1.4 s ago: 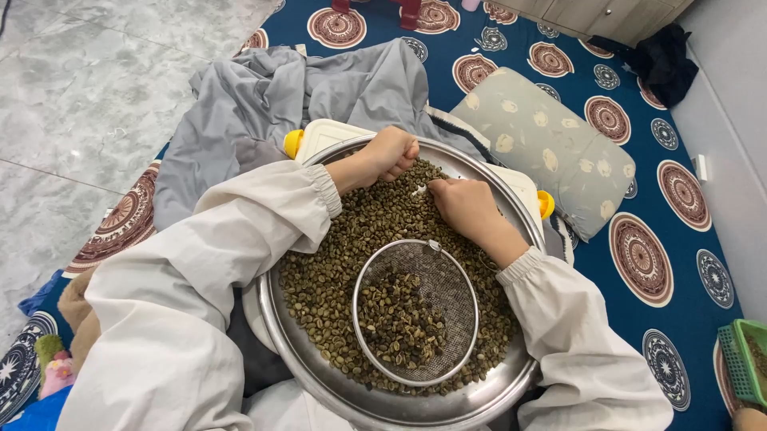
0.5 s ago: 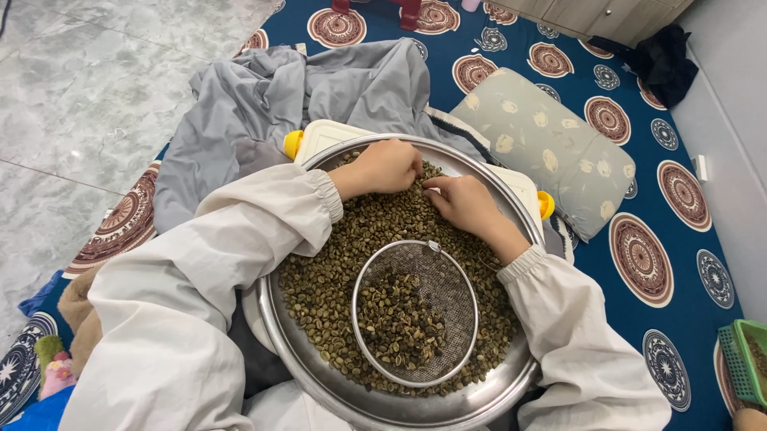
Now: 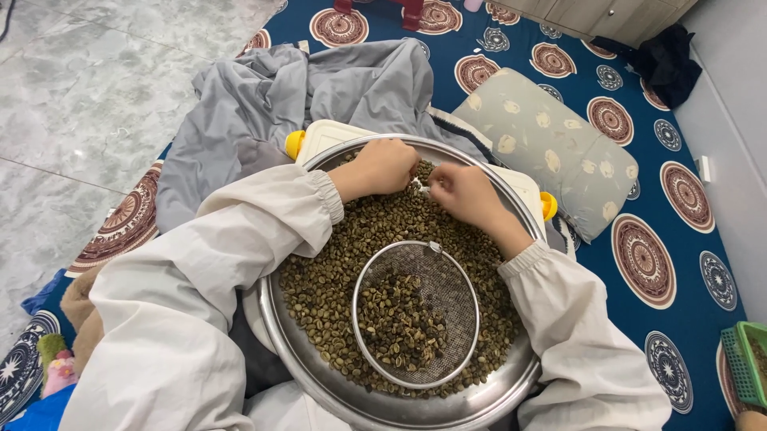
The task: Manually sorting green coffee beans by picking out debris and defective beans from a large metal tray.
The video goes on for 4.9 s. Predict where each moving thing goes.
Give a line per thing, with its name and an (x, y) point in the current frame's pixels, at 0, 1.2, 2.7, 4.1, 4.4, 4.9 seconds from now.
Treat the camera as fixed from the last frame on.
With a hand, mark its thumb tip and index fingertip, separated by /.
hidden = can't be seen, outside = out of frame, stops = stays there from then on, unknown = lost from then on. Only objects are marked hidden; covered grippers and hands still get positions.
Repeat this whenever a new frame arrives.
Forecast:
left hand: (404, 171)/(408, 173) (411, 173)/(413, 175) (415, 141)/(411, 145) (417, 175)/(413, 170) (423, 157)/(419, 159) (427, 136)/(428, 160)
right hand: (435, 185)/(433, 183) (442, 180)/(434, 174) (440, 199)/(437, 194) (432, 187)/(432, 182) (446, 162)/(441, 161) (449, 168)/(447, 165)

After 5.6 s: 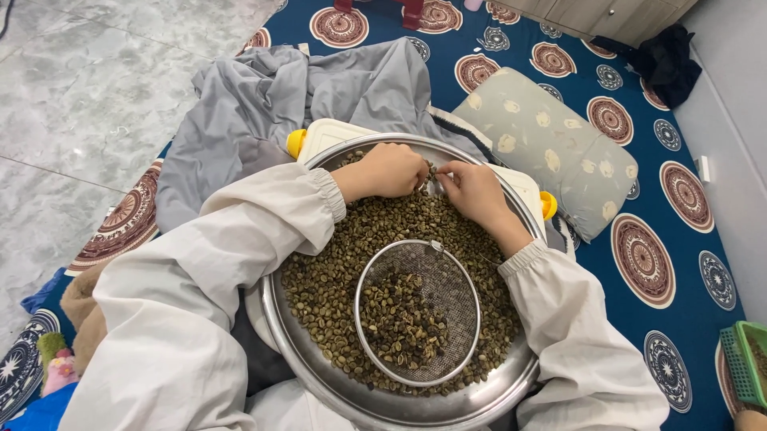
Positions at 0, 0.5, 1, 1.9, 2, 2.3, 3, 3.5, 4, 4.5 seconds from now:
left hand: (413, 176)/(413, 185) (410, 180)/(416, 177) (415, 174)/(433, 164) (416, 161)/(418, 163) (418, 164)/(417, 167) (418, 163)/(420, 174) (414, 152)/(414, 160) (409, 169)/(412, 175) (411, 167)/(413, 172) (411, 174)/(408, 175)
right hand: (444, 178)/(441, 174) (436, 182)/(434, 178) (442, 184)/(440, 180) (453, 174)/(445, 166) (446, 180)/(440, 173) (441, 183)/(438, 179) (471, 166)/(466, 159) (446, 177)/(437, 170) (447, 183)/(438, 178) (444, 184)/(436, 179)

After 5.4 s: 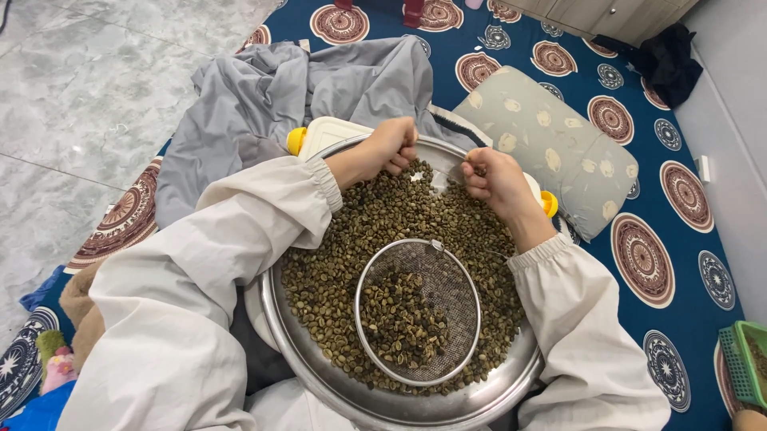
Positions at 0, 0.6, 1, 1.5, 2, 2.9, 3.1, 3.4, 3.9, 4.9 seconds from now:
left hand: (416, 136)/(408, 139) (401, 163)/(405, 169) (406, 153)/(413, 160) (415, 180)/(417, 179) (413, 130)/(404, 135) (404, 187)/(407, 187) (405, 188)/(407, 186) (411, 181)/(406, 180) (421, 171)/(417, 169) (426, 174)/(427, 173)
right hand: (471, 155)/(470, 161) (456, 166)/(445, 163) (442, 182)/(433, 174) (435, 184)/(429, 181) (430, 186)/(422, 179) (442, 171)/(435, 167) (463, 155)/(456, 150) (473, 154)/(470, 152) (451, 161)/(443, 161) (463, 158)/(457, 159)

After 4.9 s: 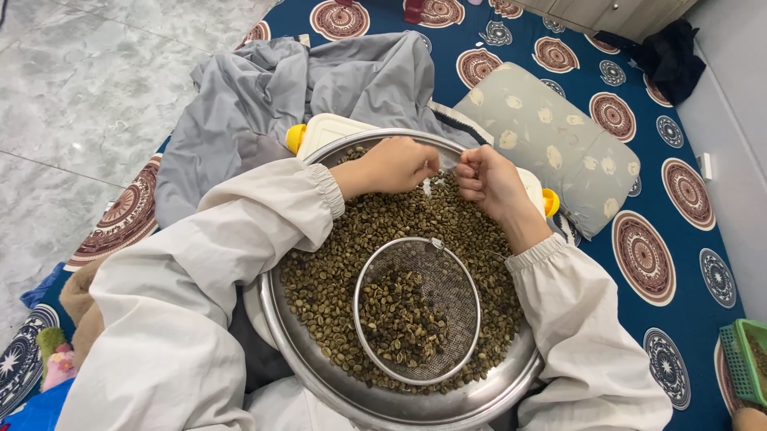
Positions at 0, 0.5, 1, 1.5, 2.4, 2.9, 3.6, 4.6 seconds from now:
left hand: (428, 171)/(430, 171) (419, 187)/(420, 190) (418, 187)/(419, 186) (416, 185)/(419, 186) (422, 131)/(426, 135) (410, 134)/(410, 137) (417, 173)/(419, 176) (416, 125)/(416, 135)
right hand: (466, 155)/(460, 156) (451, 172)/(444, 172) (445, 187)/(442, 182) (472, 155)/(467, 159) (433, 183)/(430, 180) (464, 149)/(468, 156) (436, 175)/(433, 170) (488, 147)/(478, 150)

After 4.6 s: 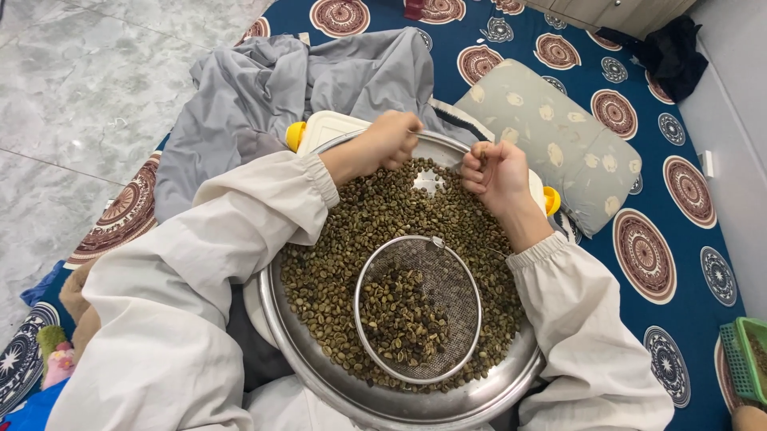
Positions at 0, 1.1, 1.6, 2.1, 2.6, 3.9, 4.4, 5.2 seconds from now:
left hand: (416, 125)/(415, 135) (411, 175)/(409, 175) (410, 178)/(411, 179) (416, 181)/(424, 183) (420, 180)/(425, 174) (422, 179)/(425, 180) (422, 181)/(425, 181) (425, 196)/(414, 195)
right hand: (488, 147)/(478, 150) (447, 182)/(442, 176) (442, 191)/(440, 185) (446, 191)/(445, 188) (474, 152)/(478, 161) (451, 175)/(446, 171) (485, 160)/(478, 160) (442, 192)/(440, 186)

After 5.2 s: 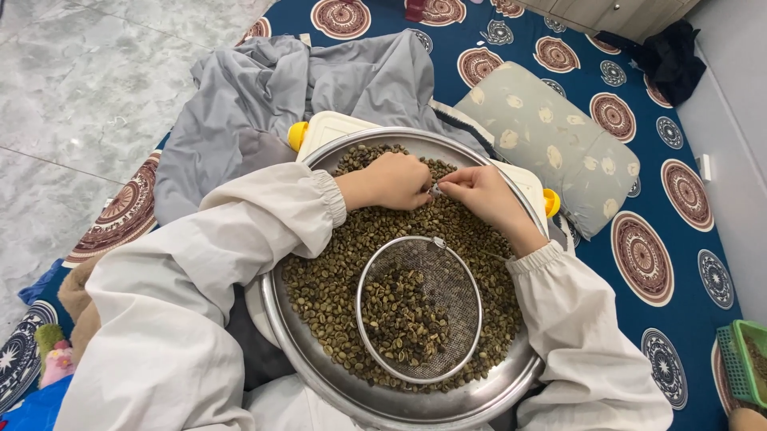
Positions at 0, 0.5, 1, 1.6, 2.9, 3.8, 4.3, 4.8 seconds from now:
left hand: (426, 195)/(415, 194) (426, 191)/(417, 191) (419, 159)/(417, 165) (418, 189)/(418, 190) (440, 159)/(431, 162) (420, 190)/(422, 188) (418, 179)/(418, 180) (417, 176)/(419, 176)
right hand: (443, 191)/(441, 185) (445, 194)/(438, 188) (439, 200)/(432, 193) (455, 168)/(452, 171) (449, 157)/(445, 164) (449, 184)/(443, 177) (438, 191)/(438, 188) (446, 181)/(445, 181)

